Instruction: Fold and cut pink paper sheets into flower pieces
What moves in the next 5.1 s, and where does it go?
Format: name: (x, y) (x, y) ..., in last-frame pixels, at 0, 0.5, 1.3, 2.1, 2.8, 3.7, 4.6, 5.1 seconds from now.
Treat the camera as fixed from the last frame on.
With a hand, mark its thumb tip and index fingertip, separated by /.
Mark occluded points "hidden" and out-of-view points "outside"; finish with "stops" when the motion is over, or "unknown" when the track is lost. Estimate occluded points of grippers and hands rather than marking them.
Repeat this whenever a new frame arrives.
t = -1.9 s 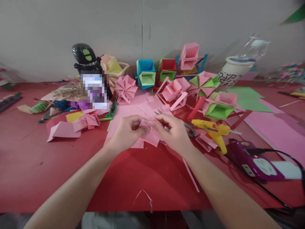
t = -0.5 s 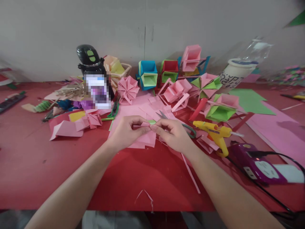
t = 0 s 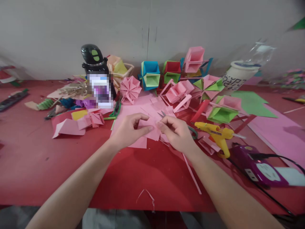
creased pink origami paper: (151, 126) (153, 127) (153, 131) (146, 117) (149, 119) (156, 129) (154, 127) (152, 122)
left hand: (153, 127)/(151, 122) (152, 124)/(148, 119) (152, 125)/(147, 121) (146, 114)/(142, 112) (148, 116)/(145, 113) (152, 129)/(151, 119) (151, 127)/(150, 121) (148, 124)/(147, 120)
right hand: (156, 122)/(162, 131) (162, 118)/(166, 128) (158, 120)/(169, 132) (153, 128)/(154, 118) (159, 124)/(152, 122) (161, 120)/(160, 115) (161, 121)/(158, 122) (154, 127)/(151, 121)

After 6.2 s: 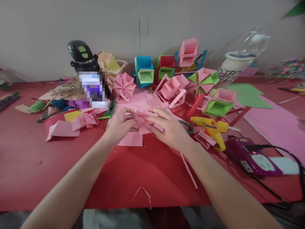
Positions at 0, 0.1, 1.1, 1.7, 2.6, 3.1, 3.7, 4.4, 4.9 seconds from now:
creased pink origami paper: (144, 120) (144, 121) (148, 124) (150, 122) (144, 118) (151, 125) (157, 122) (153, 123) (158, 123)
left hand: (138, 123)/(135, 114) (140, 124)/(137, 115) (146, 123)/(140, 126) (147, 120)/(144, 117) (141, 121)/(139, 114) (148, 125)/(146, 124) (148, 127)/(150, 129) (147, 126)/(148, 128) (147, 129)/(151, 129)
right hand: (149, 126)/(143, 120) (150, 125)/(143, 115) (146, 127)/(149, 125) (147, 123)/(151, 122) (148, 126)/(148, 113) (155, 121)/(153, 123) (157, 122)/(156, 126) (158, 122)/(150, 114) (158, 124)/(154, 116)

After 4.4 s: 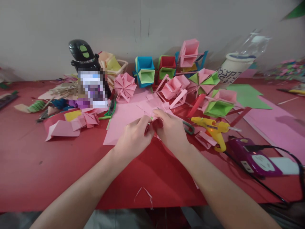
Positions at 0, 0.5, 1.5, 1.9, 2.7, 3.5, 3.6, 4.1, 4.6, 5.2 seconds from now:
creased pink origami paper: (154, 123) (160, 123) (161, 120) (155, 119) (146, 122) (150, 121) (152, 119) (153, 120) (154, 119) (156, 115)
left hand: (149, 127)/(149, 128) (148, 129)/(152, 129) (150, 128)/(153, 130) (146, 123)/(147, 124) (142, 122)/(135, 124) (146, 118)/(146, 116) (148, 119)/(145, 114) (150, 125)/(146, 115) (149, 123)/(147, 114) (147, 118)/(144, 117)
right hand: (159, 122)/(152, 114) (159, 124)/(155, 116) (161, 122)/(161, 125) (155, 120)/(157, 121) (152, 117)/(153, 114) (150, 118)/(150, 116) (151, 116)/(152, 115) (148, 122)/(150, 116) (150, 119)/(151, 114) (154, 115)/(155, 113)

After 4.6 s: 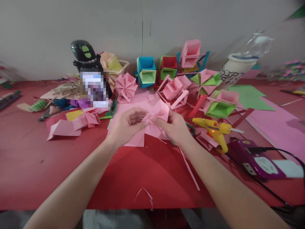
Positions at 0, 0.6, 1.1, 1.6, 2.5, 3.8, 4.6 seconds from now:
left hand: (150, 123)/(148, 115) (148, 119)/(145, 117) (147, 118)/(143, 117) (147, 118)/(143, 116) (149, 122)/(142, 116) (153, 124)/(147, 129) (152, 123)/(140, 131)
right hand: (151, 119)/(152, 115) (155, 116)/(156, 113) (152, 118)/(154, 115) (153, 117)/(156, 115) (152, 118)/(155, 115) (151, 121)/(153, 117) (150, 123)/(152, 126)

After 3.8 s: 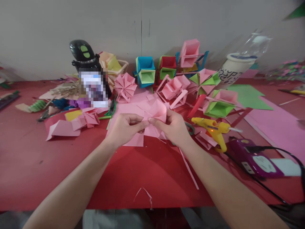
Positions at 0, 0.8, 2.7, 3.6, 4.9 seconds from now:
creased pink origami paper: (154, 119) (150, 118) (144, 112) (148, 118) (148, 109)
left hand: (152, 124)/(146, 129) (151, 123)/(139, 131) (141, 118)/(133, 126) (144, 119)/(147, 119) (147, 120)/(141, 120)
right hand: (150, 120)/(152, 117) (149, 123)/(151, 125) (154, 120)/(153, 115) (146, 126)/(144, 126) (149, 118)/(151, 124)

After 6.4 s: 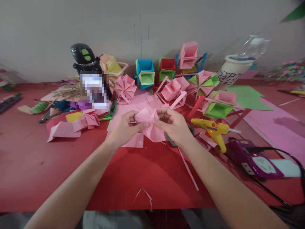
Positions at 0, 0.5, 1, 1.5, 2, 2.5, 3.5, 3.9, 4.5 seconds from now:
creased pink origami paper: (150, 123) (149, 123) (148, 124) (147, 129) (151, 126) (154, 121) (156, 120) (156, 118) (150, 122)
left hand: (152, 124)/(147, 120) (149, 122)/(145, 120) (148, 121)/(145, 121) (147, 120)/(141, 125) (154, 128)/(148, 123) (152, 125)/(146, 123) (152, 124)/(144, 121) (149, 121)/(144, 118) (145, 128)/(145, 115)
right hand: (151, 121)/(155, 113) (150, 120)/(153, 121) (153, 116)/(154, 124) (149, 120)/(152, 126) (157, 114)/(158, 123) (162, 109)/(164, 119) (165, 107)/(166, 117) (166, 106)/(166, 114) (157, 117)/(155, 122)

